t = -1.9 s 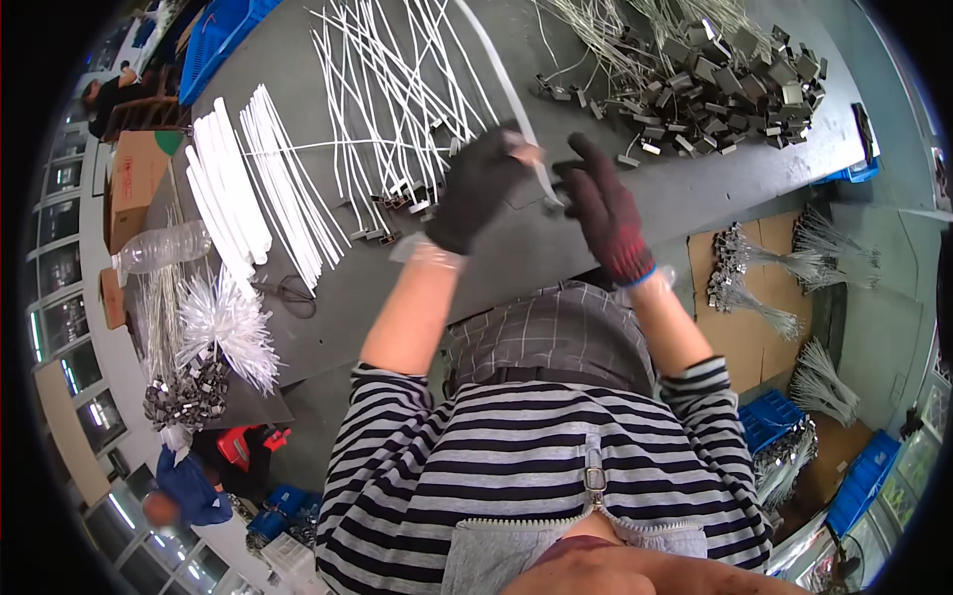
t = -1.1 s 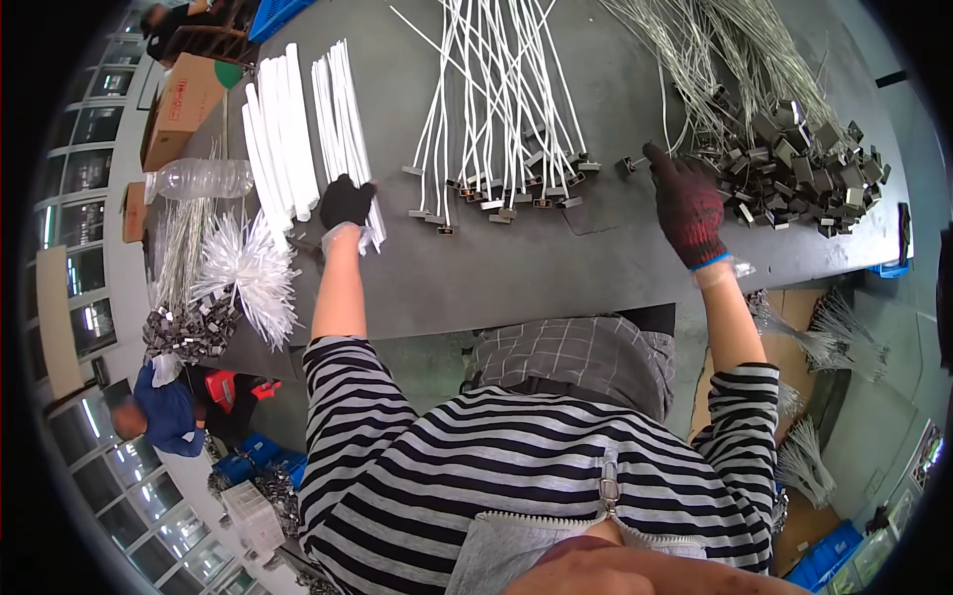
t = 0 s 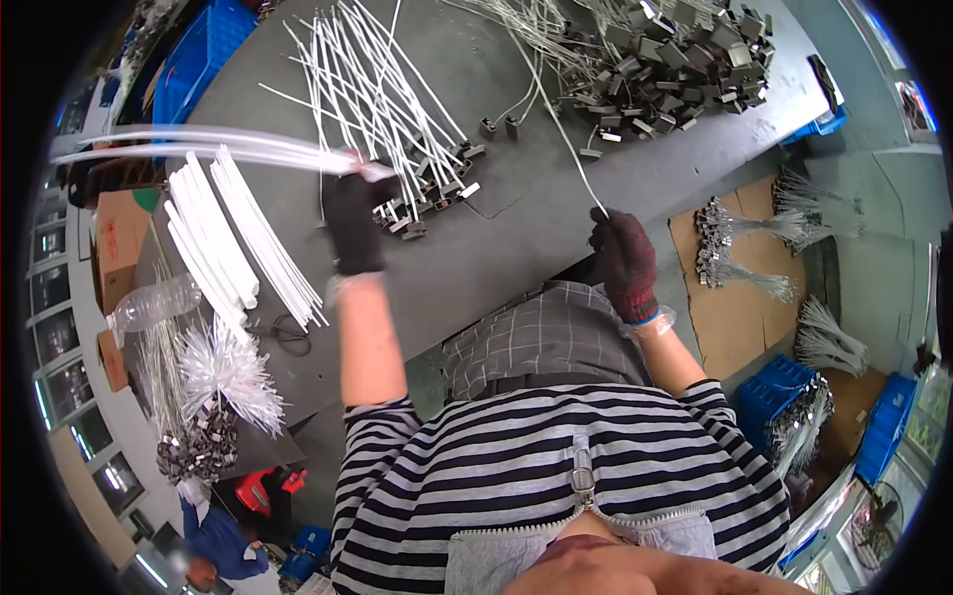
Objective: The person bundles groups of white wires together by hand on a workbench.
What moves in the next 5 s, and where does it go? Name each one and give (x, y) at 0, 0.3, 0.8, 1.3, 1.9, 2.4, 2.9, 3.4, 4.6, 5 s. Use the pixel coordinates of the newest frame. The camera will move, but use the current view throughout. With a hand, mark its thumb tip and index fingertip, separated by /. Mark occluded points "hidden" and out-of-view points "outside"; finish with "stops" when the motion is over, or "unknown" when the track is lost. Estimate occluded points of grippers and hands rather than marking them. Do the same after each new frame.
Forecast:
bunch of white tubes: (223, 146) (437, 116) (306, 99) (503, 70) (364, 67) (251, 136) (473, 85) (539, 95) (300, 117) (503, 93)
thin wire with metal clip: (558, 122) (576, 174) (570, 216) (500, 115) (367, 114) hidden hidden hidden hidden hidden
thin wire with metal clip: hidden hidden hidden hidden hidden (561, 104) (619, 241) (530, 153) hidden hidden
thin wire with metal clip: hidden hidden hidden hidden hidden hidden hidden hidden (560, 104) (623, 218)
left hand: (356, 164)/(363, 156) (548, 136)/(557, 141) (436, 110)/(444, 106) (563, 177)/(566, 182) (384, 163)/(390, 169) (375, 157)/(392, 156) (565, 144)/(577, 150) (586, 208)/(589, 209) (404, 152)/(424, 152) (586, 154)/(592, 155)
right hand: (603, 234)/(599, 218) (645, 289)/(642, 287) (670, 330)/(669, 340) (617, 238)/(619, 254) (536, 157)/(543, 148) (585, 192)/(583, 177) (671, 368)/(668, 381) (640, 280)/(643, 301) (578, 190)/(570, 172) (673, 339)/(667, 347)

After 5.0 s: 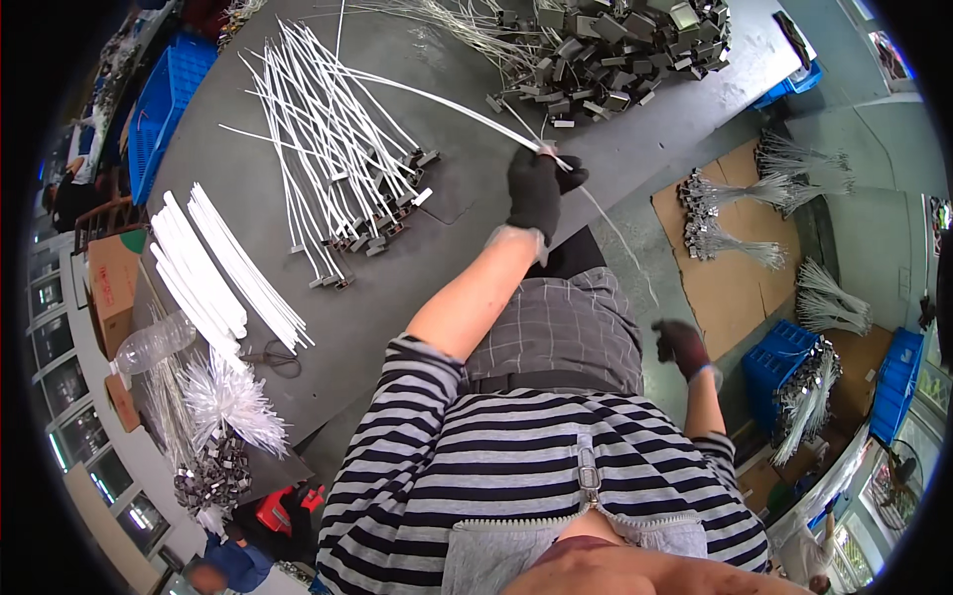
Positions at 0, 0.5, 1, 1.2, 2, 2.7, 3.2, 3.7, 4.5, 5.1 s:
bunch of white tubes: (439, 100) (264, 69) (376, 94) (384, 88) (399, 72) (335, 103) (385, 99) (411, 54) (227, 199) (446, 110)
thin wire with metal clip: (596, 205) (548, 204) (487, 157) (485, 157) (474, 132) (430, 152) (419, 128) hidden hidden hidden
thin wire with metal clip: hidden hidden hidden hidden hidden hidden hidden hidden (546, 83) (603, 238)
left hand: (546, 145)/(553, 145) (430, 120)/(443, 120) (531, 181)/(536, 185) (530, 183)/(533, 181) (515, 168)/(515, 169) (490, 172)/(492, 179) (529, 207)/(531, 213) (434, 117)/(428, 124) (310, 186)/(330, 174) (556, 159)/(562, 161)
right hand: (662, 323)/(657, 331) (652, 313)/(653, 330) (599, 260)/(599, 276) (602, 271)/(598, 285) (590, 278)/(565, 251) (588, 227)/(579, 225) (544, 215)/(529, 190) (582, 95)/(618, 85) (566, 155)/(563, 140) (658, 356)/(659, 373)

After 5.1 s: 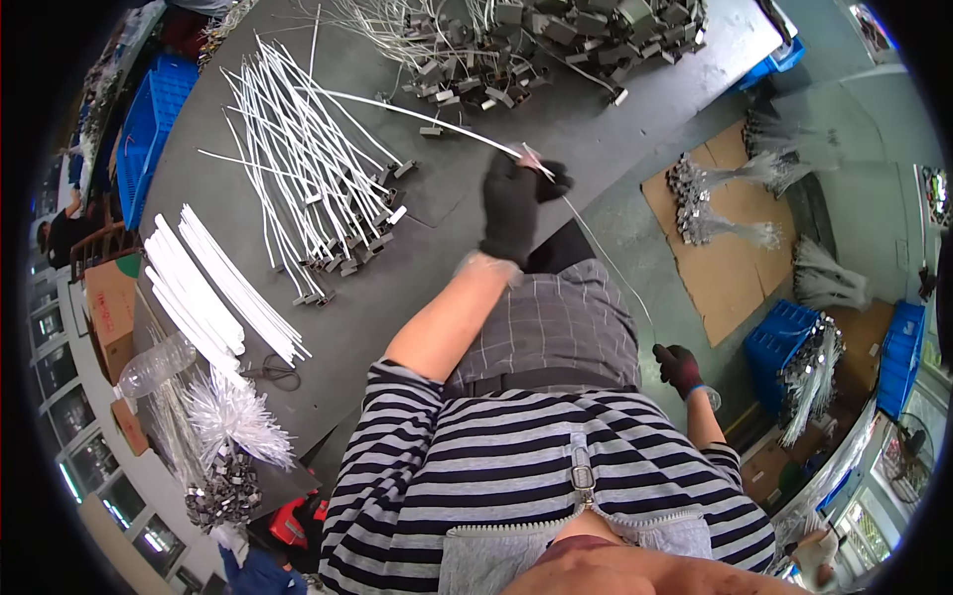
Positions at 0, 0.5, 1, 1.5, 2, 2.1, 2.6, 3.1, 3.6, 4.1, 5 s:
bunch of white tubes: (417, 116) (368, 93) (393, 115) hidden hidden hidden hidden hidden hidden hidden hidden
bunch of white tubes: hidden hidden hidden (219, 278) (209, 304) (164, 309) (152, 316) (404, 106) (224, 129) (169, 195) (367, 81)
thin wire with metal clip: (588, 231) (489, 167) (401, 118) hidden hidden hidden hidden hidden hidden hidden hidden
thin wire with metal clip: hidden hidden hidden hidden (419, 68) (411, 69) (420, 84) (517, 165) (520, 206) (492, 215) (362, 111)
left hand: (531, 155)/(538, 156) (511, 184)/(513, 185) (553, 226)/(550, 194) (280, 305)/(252, 313) (272, 343)/(261, 342) (252, 330)/(243, 339) (246, 283)/(251, 279) (504, 151)/(512, 149) (367, 130)/(385, 124) (295, 154)/(314, 143) (386, 190)/(395, 210)
right hand: (656, 345)/(658, 362) (628, 286)/(632, 298) (551, 240)/(545, 196) (382, 153)/(397, 117) (405, 130)/(430, 120) (407, 139)/(430, 128) (463, 153)/(448, 122) (592, 274)/(606, 281) (647, 310)/(646, 315) (643, 293)/(646, 303) (500, 170)/(515, 129)

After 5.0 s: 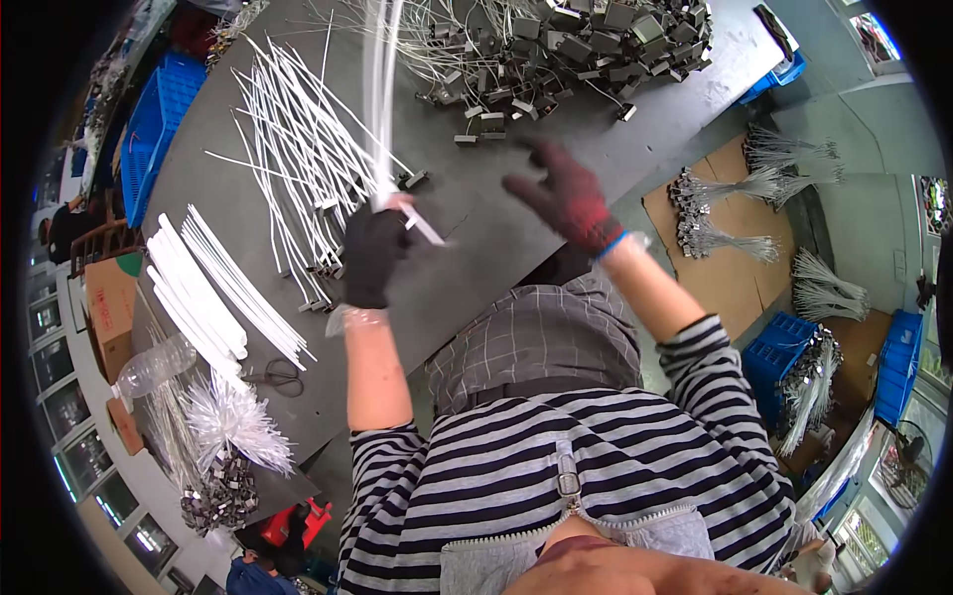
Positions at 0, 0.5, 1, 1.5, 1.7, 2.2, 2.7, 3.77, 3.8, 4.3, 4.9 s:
bunch of white tubes: (381, 89) (194, 217) (445, 108) (207, 196) (287, 96) (401, 91) (415, 100) (449, 101) (433, 92) (328, 83) (445, 90)
thin wire with metal clip: hidden (540, 73) (588, 220) (539, 232) (501, 195) (420, 175) (385, 150) hidden hidden hidden hidden
thin wire with metal clip: hidden hidden hidden hidden hidden hidden hidden (618, 251) (608, 246) (533, 194) (419, 158)
left hand: (398, 199)/(406, 220) (310, 207)/(328, 201) (560, 163)/(566, 166) (368, 159)/(386, 150) (443, 156)/(451, 159) (528, 202)/(536, 220) (498, 211)/(503, 236) (560, 163)/(570, 166) (546, 158)/(558, 161) (485, 158)/(493, 160) (529, 191)/(531, 210)
right hand: (512, 182)/(527, 142) (551, 149)/(563, 133) (646, 329)/(654, 346) (657, 312)/(663, 326) (639, 290)/(642, 305) (585, 217)/(566, 239) (515, 186)/(487, 202) (654, 350)/(656, 371) (655, 358)/(656, 379) (634, 288)/(636, 303) (579, 242)/(575, 242)

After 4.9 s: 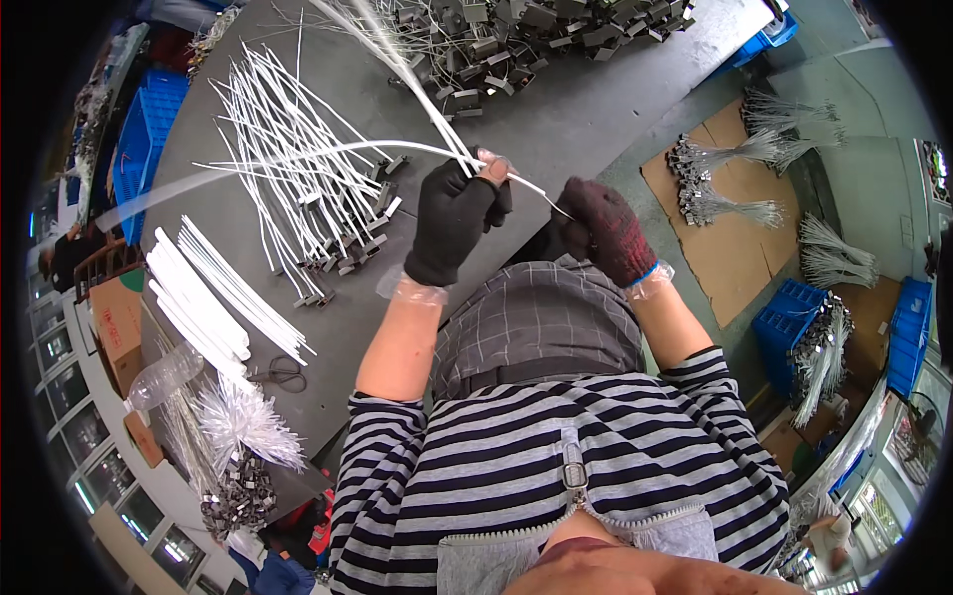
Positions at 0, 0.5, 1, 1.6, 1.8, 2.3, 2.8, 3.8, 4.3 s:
bunch of white tubes: (402, 71) (312, 102) (303, 81) (248, 133) (414, 71) (268, 116) (257, 193) (416, 80) (408, 87)
thin wire with metal clip: hidden hidden hidden (516, 47) (534, 89) (574, 204) (531, 170) (440, 117) (383, 110)
left hand: (501, 165)/(506, 184) (330, 208)/(338, 226) (377, 151)/(368, 160) (391, 126)/(410, 126) (538, 136)/(545, 138) (443, 114)/(463, 113) (427, 169)/(435, 166) (514, 161)/(520, 167) (471, 184)/(477, 190)
right hand: (561, 214)/(558, 214) (508, 141)/(514, 124) (496, 110)/(501, 86) (575, 94)/(574, 77) (594, 180)/(586, 179) (664, 314)/(666, 326) (651, 272)/(656, 282) (572, 222)/(590, 229) (505, 162)/(492, 178)

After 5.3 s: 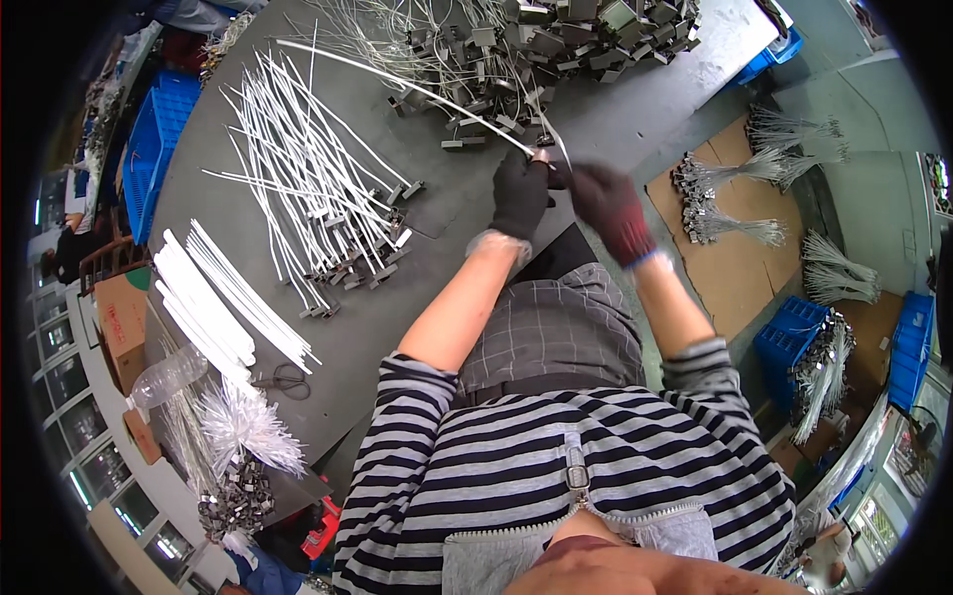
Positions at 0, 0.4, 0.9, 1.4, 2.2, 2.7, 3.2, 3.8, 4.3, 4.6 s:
bunch of white tubes: (424, 92) (315, 108) (331, 94) (342, 135) hidden hidden hidden hidden hidden hidden
bunch of white tubes: (253, 297) (253, 297) (253, 297) (253, 297) (217, 313) (150, 379) (250, 204) (223, 205) (428, 121) (339, 129)
thin wire with metal clip: (539, 107) (577, 234) (491, 184) (350, 139) hidden hidden hidden hidden hidden hidden
thin wire with metal clip: hidden hidden hidden hidden (376, 92) (423, 120) (472, 148) (529, 225) (484, 181) (420, 159)
left hand: (541, 156)/(541, 155) (478, 137)/(488, 137) (464, 167)/(473, 167) (495, 219)/(495, 189) (278, 339)/(272, 344) (247, 306)/(236, 304) (410, 187)/(411, 186) (384, 158)/(402, 159) (496, 196)/(500, 199) (446, 177)/(450, 176)
right hand: (570, 176)/(568, 183) (663, 347)/(661, 361) (618, 271)/(624, 286) (495, 186)/(487, 187) (436, 133)/(439, 120) (495, 188)/(497, 179) (549, 235)/(547, 246) (650, 320)/(653, 336) (599, 262)/(602, 275) (564, 243)/(571, 246)

